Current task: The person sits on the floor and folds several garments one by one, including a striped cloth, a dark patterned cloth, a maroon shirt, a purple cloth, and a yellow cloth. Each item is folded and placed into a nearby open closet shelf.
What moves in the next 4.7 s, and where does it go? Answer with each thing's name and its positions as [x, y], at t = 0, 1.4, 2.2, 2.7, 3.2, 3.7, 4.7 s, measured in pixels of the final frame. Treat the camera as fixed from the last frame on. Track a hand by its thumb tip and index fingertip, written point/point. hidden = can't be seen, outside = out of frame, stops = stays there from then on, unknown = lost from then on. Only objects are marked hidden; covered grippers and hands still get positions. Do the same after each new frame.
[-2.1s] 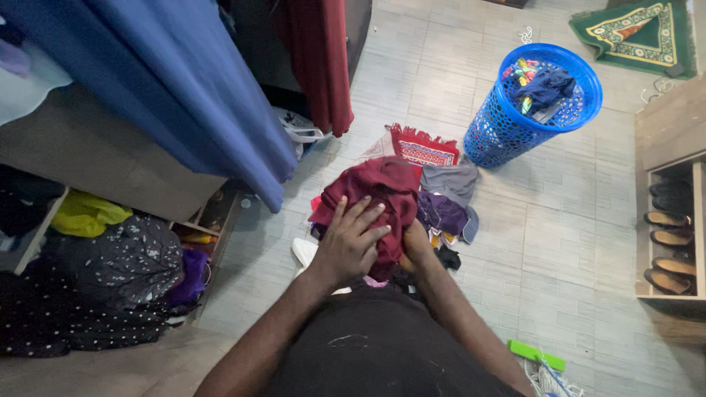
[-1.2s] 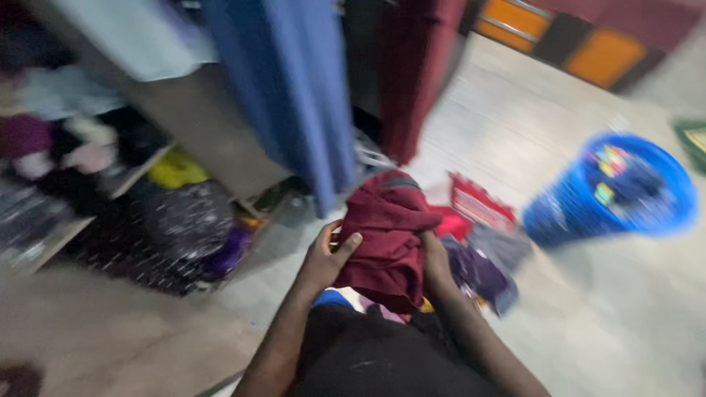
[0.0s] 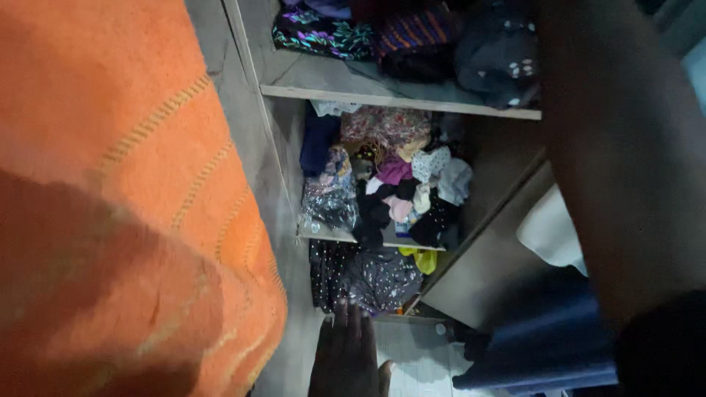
left hand: [391, 367]/[362, 313] outside outside outside outside outside outside
right hand: [488, 63]/[483, 57] outside outside outside outside outside outside

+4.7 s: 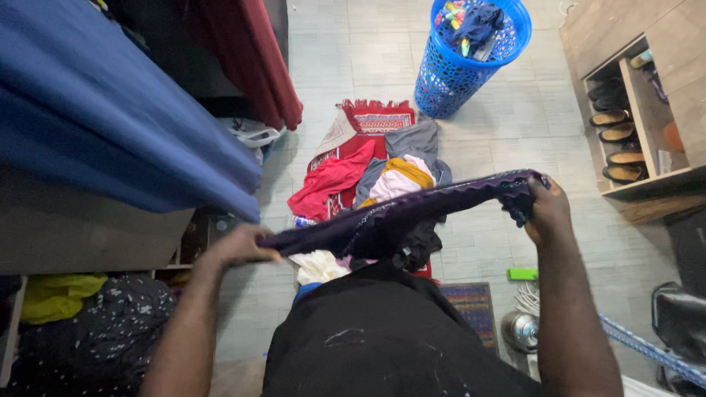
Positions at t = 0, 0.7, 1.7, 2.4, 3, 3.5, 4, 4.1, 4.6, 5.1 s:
dark purple cloth with sparkly trim: [397, 217] [416, 213] [390, 226] [395, 211] [411, 214] [381, 207] [380, 222] [376, 221] [391, 231] [351, 225]
left hand: [276, 257]/[272, 239] [261, 220]/[259, 217] [371, 240]/[363, 216] [350, 220]/[339, 189] [350, 245]/[349, 238] [372, 213]/[371, 210] [367, 225]/[355, 188] [362, 217]/[357, 195] [374, 263]/[373, 198] [339, 210]/[352, 214]
right hand: [532, 180]/[524, 174] [588, 185]/[588, 175] [411, 229]/[406, 204] [463, 215]/[473, 189] [476, 194]/[476, 173] [389, 225]/[403, 197] [403, 194]/[395, 185] [403, 198]/[402, 182] [402, 206]/[385, 209] [397, 211]/[397, 218]

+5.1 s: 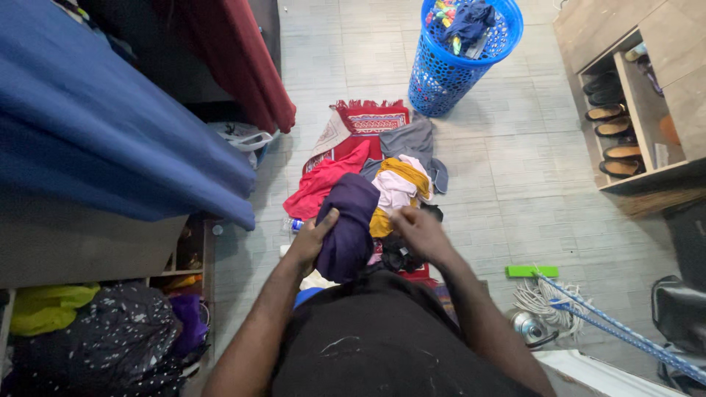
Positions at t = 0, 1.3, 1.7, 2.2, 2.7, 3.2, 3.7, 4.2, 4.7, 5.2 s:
dark purple cloth with sparkly trim: [346, 226] [251, 245] [101, 328] hidden hidden hidden hidden hidden hidden hidden
left hand: [335, 211]/[348, 215] [279, 284]/[267, 268] outside outside [189, 383]/[142, 396] [307, 267]/[283, 244] [395, 298]/[376, 275] [397, 318]/[382, 296] [393, 323]/[377, 303] [396, 324]/[379, 303]
right hand: [394, 211]/[394, 218] [267, 241]/[258, 247] [43, 311]/[66, 324] unknown

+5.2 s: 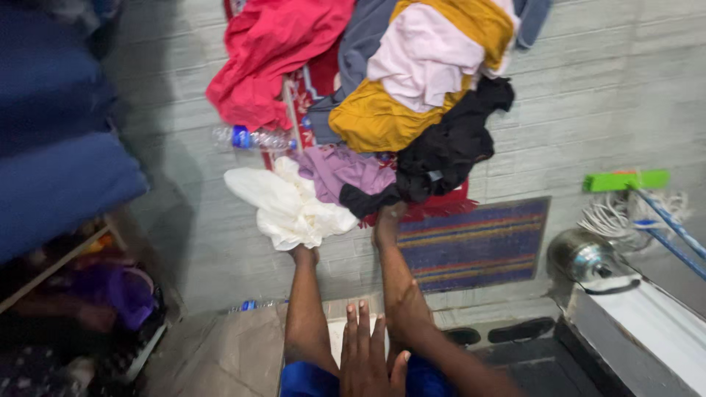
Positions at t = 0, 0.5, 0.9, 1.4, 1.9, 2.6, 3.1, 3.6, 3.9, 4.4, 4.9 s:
mustard yellow cloth: [381, 119] [381, 119] [381, 119] [383, 90] [399, 268] outside hidden hidden hidden outside hidden
left hand: [406, 356]/[378, 317] [407, 351]/[379, 313] [403, 342]/[376, 312] [395, 330]/[372, 308] [384, 362]/[321, 318] outside unknown
right hand: [386, 197]/[393, 188] [369, 209]/[374, 205] [373, 143]/[380, 133] [385, 101]/[392, 101] [408, 376]/[408, 361] unknown

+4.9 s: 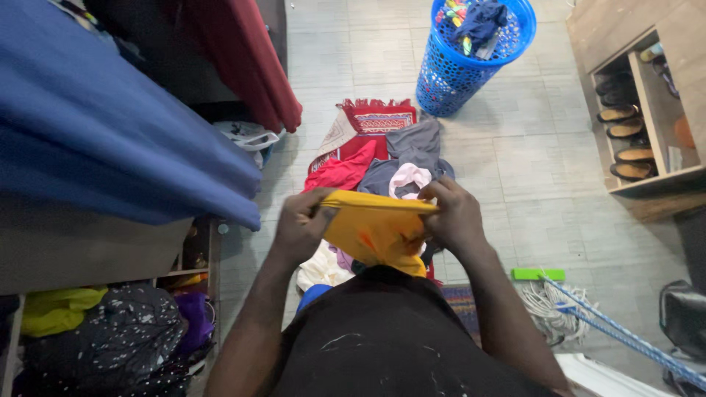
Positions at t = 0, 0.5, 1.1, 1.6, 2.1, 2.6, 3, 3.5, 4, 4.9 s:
mustard yellow cloth: [377, 226] [291, 217] [327, 223] [386, 238] [388, 209] [381, 216] [371, 222] [416, 227] [415, 212] [402, 222]
left hand: [334, 205]/[343, 199] [148, 184]/[162, 189] [179, 187]/[188, 211] [240, 275]/[243, 268] [234, 210]/[248, 206] [339, 209]/[351, 215] [359, 243]/[375, 232] [375, 263]/[372, 223] [316, 220]/[327, 207] [382, 234]/[384, 199]
right hand: [423, 213]/[425, 199] [486, 205]/[480, 197] [472, 223]/[472, 206] [565, 185]/[564, 185] [543, 170]/[555, 166] [416, 205]/[419, 196] [391, 223]/[389, 208] [462, 215]/[469, 207] [531, 186]/[537, 193] [451, 188]/[460, 192]

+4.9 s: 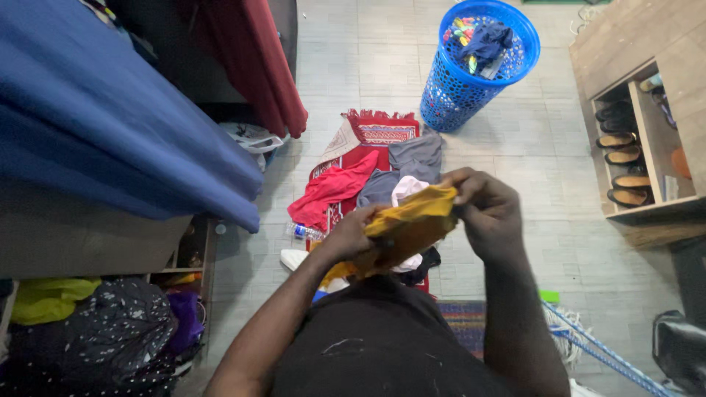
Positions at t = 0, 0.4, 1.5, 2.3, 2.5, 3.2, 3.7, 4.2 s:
mustard yellow cloth: [403, 229] [419, 223] [388, 219] [381, 240] [372, 240] [377, 231] [376, 228] [372, 238]
left hand: [382, 241]/[385, 207] [352, 233]/[339, 227] [371, 231]/[367, 190] [378, 248]/[377, 215] [371, 230]/[366, 216] [368, 224]/[372, 221] [357, 212]/[349, 221] [368, 240]/[373, 227]
right hand: [454, 197]/[462, 201] [528, 187]/[535, 185] [418, 206]/[419, 196] [398, 214]/[393, 215] [399, 217]/[397, 205] [396, 216]/[390, 210] [384, 218]/[387, 206] [381, 217]/[372, 220]

